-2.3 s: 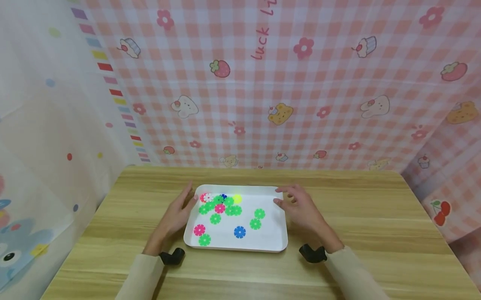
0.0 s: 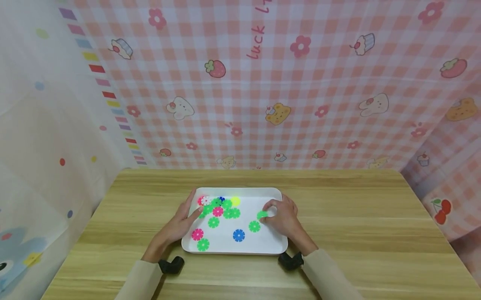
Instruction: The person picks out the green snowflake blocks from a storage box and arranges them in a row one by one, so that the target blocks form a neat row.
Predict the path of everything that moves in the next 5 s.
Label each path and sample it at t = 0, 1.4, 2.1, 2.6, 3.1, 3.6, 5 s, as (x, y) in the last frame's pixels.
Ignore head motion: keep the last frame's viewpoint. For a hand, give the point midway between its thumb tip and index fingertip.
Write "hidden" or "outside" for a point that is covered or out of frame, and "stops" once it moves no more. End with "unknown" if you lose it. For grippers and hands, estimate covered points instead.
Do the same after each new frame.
green snowflake block: (262, 215) (266, 210) (288, 201) (294, 194) (290, 190) stops
right hand: (261, 214) (266, 205) (287, 196) (293, 189) (289, 185) stops

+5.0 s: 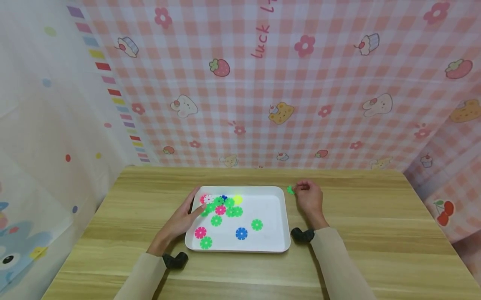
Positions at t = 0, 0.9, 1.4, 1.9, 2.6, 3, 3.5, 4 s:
right hand: (293, 185) (272, 187) (250, 209) (254, 219) stops

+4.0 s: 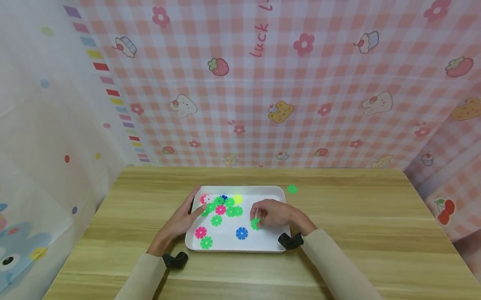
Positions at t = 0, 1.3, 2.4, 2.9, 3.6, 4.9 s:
green snowflake block: (256, 223) (292, 186) (303, 186) stops
right hand: (254, 220) (288, 181) (300, 182) stops

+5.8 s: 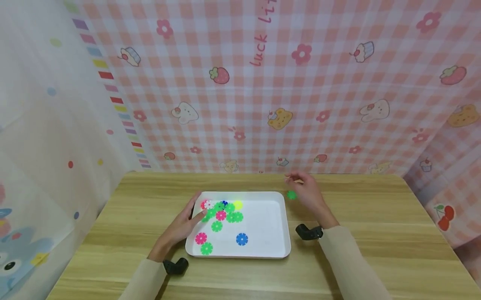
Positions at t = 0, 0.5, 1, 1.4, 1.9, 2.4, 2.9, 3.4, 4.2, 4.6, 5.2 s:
green snowflake block: (238, 217) (238, 217) (238, 217) (238, 217) (238, 217) (239, 216) (242, 215) (252, 204) (292, 188) (310, 190) (312, 194)
right hand: (282, 176) (248, 186) (238, 209) (237, 210) (237, 213) (239, 213) (241, 210) (250, 200) (290, 183) (308, 186) (310, 189)

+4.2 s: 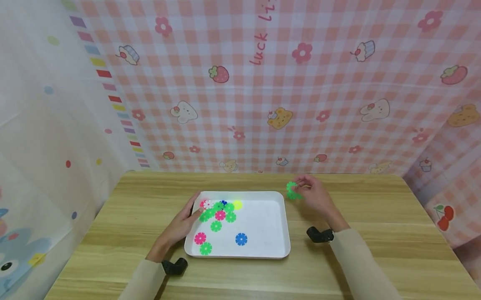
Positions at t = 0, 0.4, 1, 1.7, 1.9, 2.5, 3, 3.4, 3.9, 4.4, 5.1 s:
green snowflake block: (292, 187) (310, 190) (312, 194) stops
right hand: (289, 183) (307, 186) (309, 189) (310, 189) (311, 188) (291, 178) (244, 193) (230, 205) (227, 205) (228, 208) (230, 209)

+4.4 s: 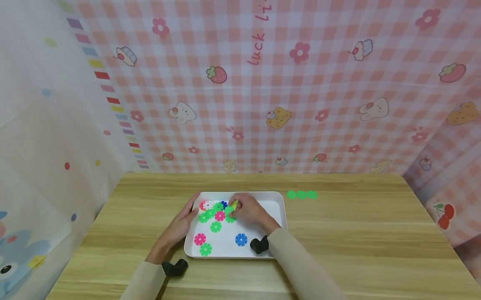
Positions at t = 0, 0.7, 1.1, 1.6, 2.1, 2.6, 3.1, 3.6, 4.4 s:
green snowflake block: (229, 211) (230, 213) (232, 208) (254, 199) (291, 192) (325, 192) (324, 193) stops
right hand: (228, 208) (230, 209) (232, 205) (253, 194) (289, 188) (321, 188) stops

